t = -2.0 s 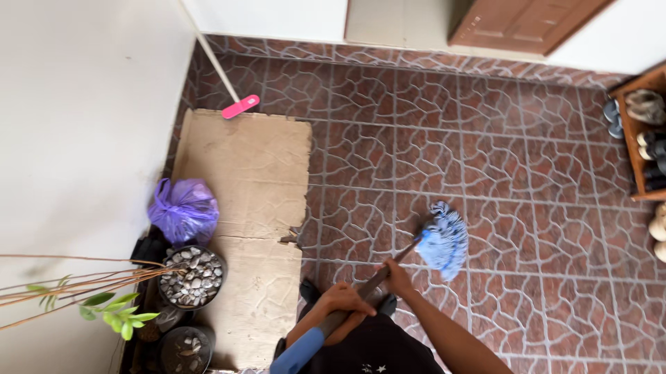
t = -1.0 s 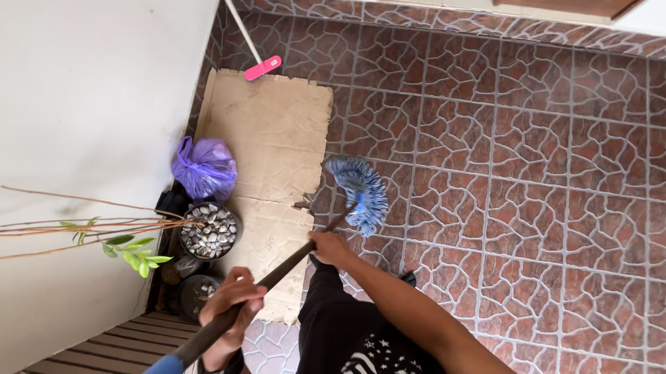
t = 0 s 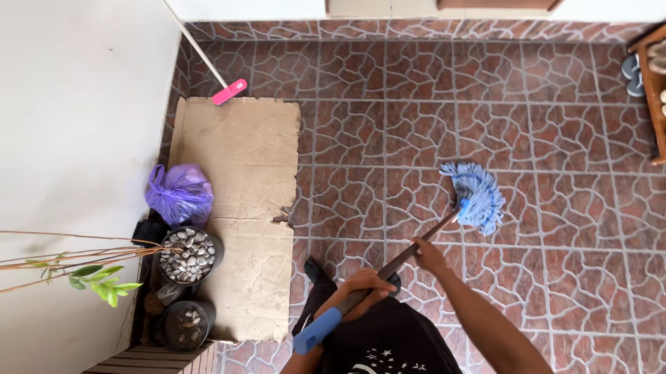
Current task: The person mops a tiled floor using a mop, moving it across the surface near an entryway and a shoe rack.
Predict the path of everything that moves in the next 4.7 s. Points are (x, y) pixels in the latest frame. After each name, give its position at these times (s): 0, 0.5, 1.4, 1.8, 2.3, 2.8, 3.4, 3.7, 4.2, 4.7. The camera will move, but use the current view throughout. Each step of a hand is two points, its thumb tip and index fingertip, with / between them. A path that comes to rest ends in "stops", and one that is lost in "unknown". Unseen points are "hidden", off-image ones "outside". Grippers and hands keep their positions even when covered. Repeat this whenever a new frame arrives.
blue string mop with dark handle: (408, 252) (300, 249) (331, 245) (421, 248) (430, 277) (347, 306) (345, 332) (408, 304) (508, 265) (449, 259)
left hand: (387, 295)/(392, 290) (259, 298)/(264, 294) (330, 299)/(328, 291) (421, 294)/(423, 290) (417, 317)/(422, 314) outside outside outside/(408, 370) (513, 299)/(517, 299) (446, 303)/(455, 304)
right hand: (409, 249)/(408, 234) (308, 243)/(308, 235) (326, 245)/(330, 242) (412, 243)/(411, 235) (427, 263)/(429, 257) (341, 288)/(344, 280) (327, 324)/(334, 316) (391, 303)/(389, 294) (489, 255)/(493, 246) (435, 253)/(435, 248)

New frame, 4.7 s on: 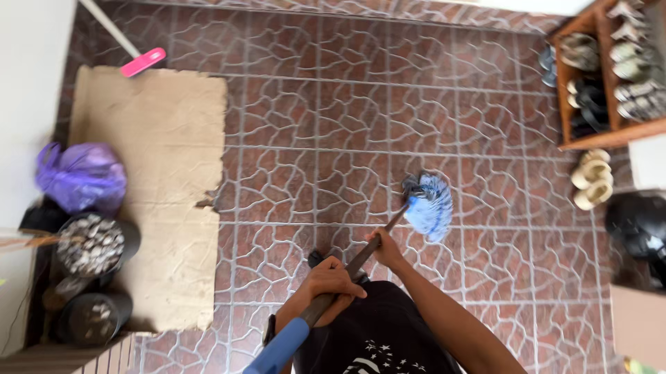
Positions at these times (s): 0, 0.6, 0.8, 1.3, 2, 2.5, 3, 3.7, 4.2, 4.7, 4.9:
blue string mop with dark handle: (373, 245) (329, 262) (362, 259) (438, 221) (463, 251) (395, 290) (447, 298) (546, 258) (527, 255) (474, 257) (476, 270)
left hand: (355, 295)/(362, 296) (366, 330)/(373, 326) (411, 313)/(413, 306) (464, 253)/(470, 247) (479, 304)/(489, 304) outside outside/(516, 372) (581, 300)/(583, 300) (557, 291)/(565, 290) (560, 323)/(577, 322) (581, 337)/(595, 336)
right hand: (367, 237)/(367, 232) (309, 259)/(316, 254) (333, 256)/(341, 252) (415, 219)/(418, 217) (435, 237)/(440, 236) (360, 276)/(366, 273) (403, 288)/(406, 283) (513, 250)/(513, 239) (488, 243)/(496, 235) (424, 252)/(421, 240) (422, 266)/(424, 261)

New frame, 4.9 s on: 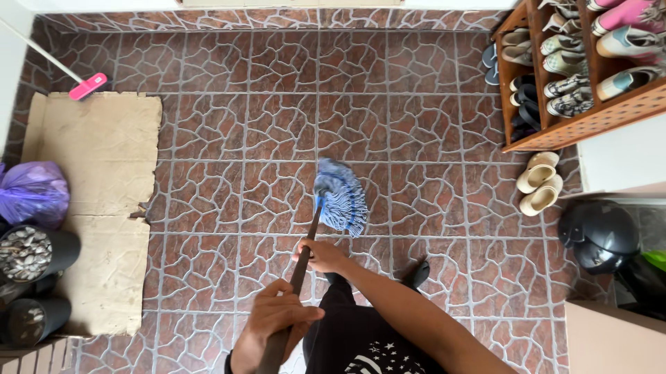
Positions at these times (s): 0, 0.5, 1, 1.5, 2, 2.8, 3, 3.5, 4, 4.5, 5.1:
blue string mop with dark handle: (304, 257) (382, 250) (472, 231) (462, 236) (373, 265) (479, 242) (508, 247) (471, 232) (389, 206) (391, 196) (467, 155)
left hand: (312, 316)/(316, 313) (404, 301)/(403, 295) (486, 264)/(489, 260) (469, 282)/(475, 281) (376, 325)/(383, 324) (504, 270)/(508, 266) (528, 270)/(533, 270) (475, 253)/(485, 251) (422, 230)/(434, 222) (432, 206)/(436, 200) (476, 166)/(477, 164)
right hand: (294, 259)/(302, 254) (364, 254)/(366, 245) (456, 225)/(454, 215) (436, 230)/(443, 223) (353, 260)/(363, 260) (457, 241)/(456, 238) (487, 242)/(490, 243) (452, 227)/(456, 230) (363, 209)/(372, 213) (363, 211)/(367, 210) (448, 165)/(452, 162)

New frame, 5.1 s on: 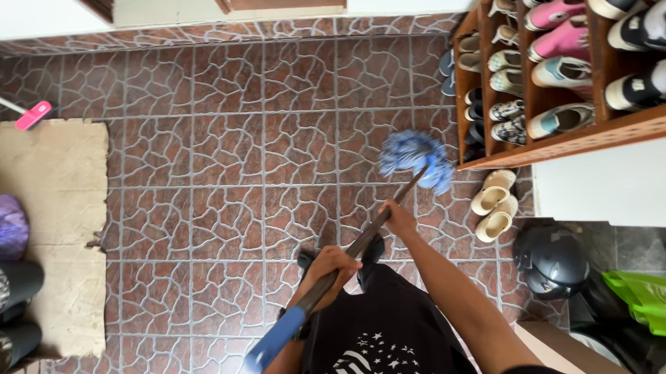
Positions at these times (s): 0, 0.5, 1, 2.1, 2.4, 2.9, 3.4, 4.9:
blue string mop with dark handle: (380, 220) (355, 219) (228, 230) (333, 214) (375, 196) (324, 186) (230, 170) (351, 127)
left hand: (356, 271)/(355, 270) (329, 272)/(334, 273) (171, 294)/(170, 289) (322, 273)/(320, 274) (352, 236)/(353, 232) (284, 223)/(288, 220) (206, 210)/(205, 197) (321, 143)/(327, 136)
right hand: (377, 210)/(383, 205) (356, 211)/(360, 202) (247, 224)/(255, 221) (332, 211)/(334, 208) (378, 196)/(380, 185) (327, 184)/(336, 180) (244, 180)/(253, 176) (355, 140)/(360, 125)

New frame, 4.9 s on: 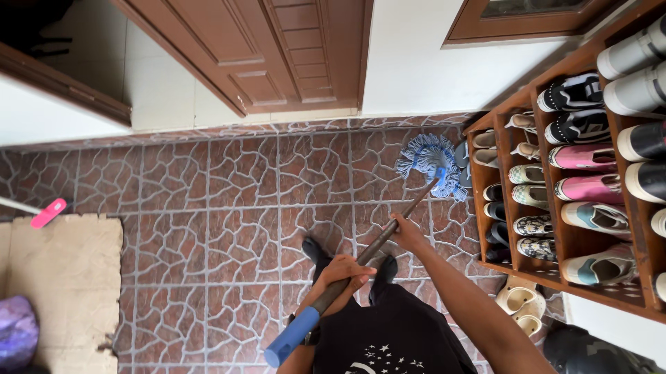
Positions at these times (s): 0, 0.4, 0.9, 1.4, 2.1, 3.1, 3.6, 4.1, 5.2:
blue string mop with dark handle: (387, 233) (328, 220) (249, 219) (300, 209) (369, 195) (249, 249) (350, 257) (399, 258) (232, 327)
left hand: (368, 279)/(373, 271) (296, 266)/(301, 264) (237, 267)/(243, 256) (270, 251)/(271, 247) (339, 228)/(344, 226) (224, 309)/(223, 304) (342, 324)/(341, 325) (382, 315)/(385, 309) outside
right hand: (385, 229)/(390, 213) (329, 211)/(336, 204) (254, 225)/(263, 222) (311, 216)/(310, 208) (372, 196)/(375, 183) (257, 251)/(265, 245) (342, 246)/(350, 241) (393, 242)/(400, 238) (243, 306)/(256, 302)

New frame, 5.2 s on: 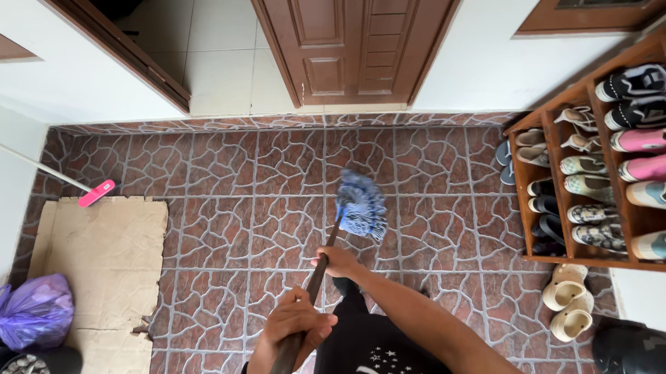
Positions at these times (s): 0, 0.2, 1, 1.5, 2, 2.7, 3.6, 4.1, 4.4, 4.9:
blue string mop with dark handle: (323, 263) (326, 267) (474, 261) (421, 265) (315, 291) (382, 307) (430, 332) outside outside (421, 373)
left hand: (332, 327)/(332, 320) (324, 327)/(321, 321) (480, 307)/(482, 303) (412, 312)/(415, 308) (305, 372)/(309, 366) outside outside outside outside outside
right hand: (312, 261)/(323, 260) (316, 264)/(325, 263) (464, 252)/(465, 241) (409, 257)/(414, 248) (309, 283)/(316, 278) (369, 297)/(367, 289) (418, 306)/(426, 303) (308, 351)/(315, 342) (311, 371)/(319, 360) (403, 352)/(403, 340)

